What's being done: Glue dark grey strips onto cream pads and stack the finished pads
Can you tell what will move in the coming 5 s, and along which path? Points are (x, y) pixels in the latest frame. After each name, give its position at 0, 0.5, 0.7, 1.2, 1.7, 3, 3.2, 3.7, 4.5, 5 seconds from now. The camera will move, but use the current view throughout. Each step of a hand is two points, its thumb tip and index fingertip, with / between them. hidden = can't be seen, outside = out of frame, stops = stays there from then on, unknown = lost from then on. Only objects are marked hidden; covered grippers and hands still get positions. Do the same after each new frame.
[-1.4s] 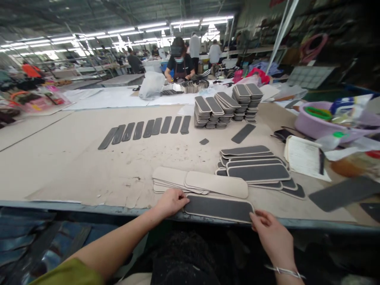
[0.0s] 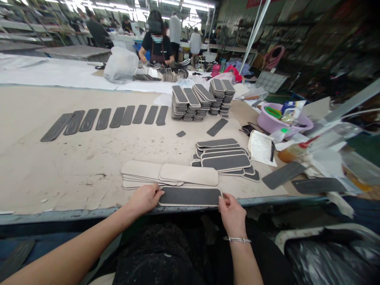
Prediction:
dark grey strip: (190, 196) (190, 196) (192, 198) (191, 197) (191, 196) (191, 196) (192, 196) (190, 196) (180, 221) (184, 220)
cream pad: (190, 196) (190, 196) (190, 196) (190, 196) (190, 196) (190, 196) (190, 196) (190, 196) (180, 223) (184, 221)
left hand: (162, 191)/(157, 197) (162, 192)/(157, 196) (162, 192)/(158, 196) (156, 197)/(158, 193) (156, 203)/(164, 199) (158, 204)/(165, 200) (158, 203)/(165, 200) (158, 204)/(166, 200) (178, 247)/(182, 234) (183, 227)/(197, 208)
right hand: (222, 198)/(222, 194) (221, 198)/(222, 196) (221, 198)/(223, 196) (221, 198)/(224, 195) (222, 198)/(222, 196) (217, 200)/(223, 189) (176, 219)/(178, 196) (213, 198)/(218, 184) (205, 218)/(204, 220) (209, 235)/(206, 227)

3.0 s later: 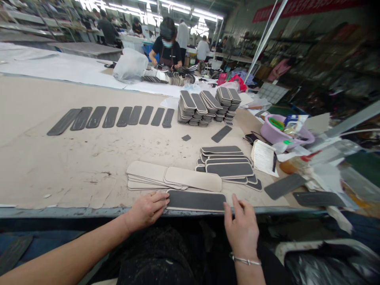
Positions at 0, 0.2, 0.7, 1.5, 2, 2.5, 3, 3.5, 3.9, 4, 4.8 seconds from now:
dark grey strip: (196, 201) (196, 201) (194, 200) (183, 224) (191, 222) (183, 220) (182, 218) (182, 226) (181, 217) (181, 214) (182, 218)
cream pad: (196, 202) (196, 202) (196, 202) (185, 230) (193, 228) (182, 223) (180, 221) (180, 229) (180, 219) (179, 216) (180, 219)
left hand: (163, 207)/(169, 204) (163, 206)/(169, 203) (163, 207)/(171, 203) (183, 252)/(185, 240) (193, 232)/(205, 213) (178, 189)/(201, 212) (175, 191)/(197, 216) (176, 196)/(198, 224) (175, 190)/(197, 215) (175, 189)/(196, 212) (183, 209)/(193, 206)
right hand: (221, 207)/(228, 196) (181, 223)/(184, 200) (217, 204)/(221, 191) (209, 224)/(208, 226) (216, 241)/(212, 234) (184, 243)/(183, 244) (179, 238)/(178, 229) (184, 239)/(178, 239) (179, 242)/(178, 234) (177, 242)/(177, 236) (184, 239)/(177, 239)

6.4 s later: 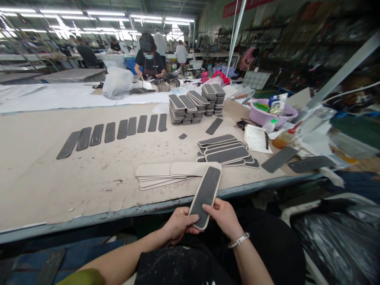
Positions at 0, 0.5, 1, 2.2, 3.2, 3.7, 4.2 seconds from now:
dark grey strip: (205, 196) (206, 201) (220, 167) (222, 152) stops
cream pad: (205, 196) (206, 201) (220, 167) (222, 152) stops
dark grey strip: (279, 159) (279, 159) (279, 159) (279, 159) (280, 159) (256, 168) (220, 183)
cream pad: (194, 169) (194, 169) (194, 169) (199, 166) (201, 183) stops
left hand: (201, 216)/(203, 219) (198, 218)/(196, 222) (205, 163)/(199, 168) (198, 172)/(203, 160) (199, 185)/(205, 182) (201, 173)/(201, 172) (183, 184)/(181, 187)
right hand: (204, 205)/(204, 204) (219, 195)/(211, 193) (256, 162)/(246, 163) (246, 174)/(244, 170) (274, 171)/(269, 169) unknown

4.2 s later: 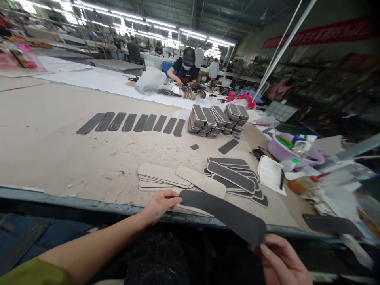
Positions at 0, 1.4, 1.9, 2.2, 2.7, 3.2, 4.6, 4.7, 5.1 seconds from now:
dark grey strip: (223, 212) (199, 202) stops
left hand: (184, 199)/(180, 202) (173, 194)/(169, 200) (173, 193)/(168, 197) (174, 193)/(168, 197) (174, 193)/(168, 197) (174, 193)/(168, 196) (178, 205)/(185, 201) (185, 205)/(191, 199) (193, 199)/(194, 195)
right hand: (259, 246)/(261, 241) (226, 211)/(227, 216) stops

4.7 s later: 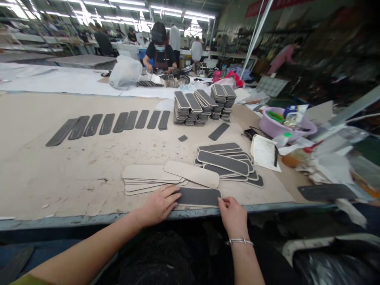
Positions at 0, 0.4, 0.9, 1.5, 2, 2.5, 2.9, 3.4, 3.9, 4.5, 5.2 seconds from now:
left hand: (176, 203)/(181, 196) (183, 194)/(186, 190) (191, 196)/(187, 191) (192, 197)/(190, 195) (192, 197)/(190, 196) (191, 197)/(190, 196) (190, 196)/(191, 195) (215, 237)/(211, 203) (170, 227)/(172, 199) (169, 221)/(173, 199) (170, 200)/(175, 191)
right hand: (221, 199)/(222, 203) (221, 199)/(222, 203) (221, 200)/(223, 202) (203, 198)/(201, 195) (203, 197)/(201, 196) (202, 198)/(201, 194) (189, 215)/(199, 197) (206, 222)/(215, 202) (203, 218)/(217, 201) (197, 214)/(206, 196) (234, 212)/(242, 201)

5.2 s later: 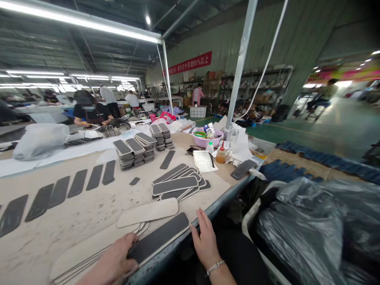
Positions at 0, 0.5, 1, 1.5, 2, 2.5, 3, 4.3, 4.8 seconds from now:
dark grey strip: (159, 239) (162, 250) (166, 244) (172, 249) (183, 198) (178, 175) stops
cream pad: (159, 239) (163, 250) (166, 244) (171, 249) (184, 198) (178, 175) stops
cream pad: (148, 213) (148, 213) (148, 213) (148, 213) (148, 213) (156, 211) (156, 209) (164, 232) (157, 236)
left hand: (131, 261)/(137, 245) (135, 258)/(137, 248) (136, 258)/(138, 252) (140, 267)/(142, 261) (164, 192)/(163, 193) (159, 213)/(159, 192) (155, 219)/(159, 202) (158, 243)/(164, 232) (142, 226)/(148, 223)
right hand: (195, 226)/(197, 211) (191, 230)/(194, 215) (191, 228)/(195, 220) (196, 225)/(191, 223) (215, 212)/(212, 205) (201, 219)/(203, 210) (209, 215)/(206, 207) unknown

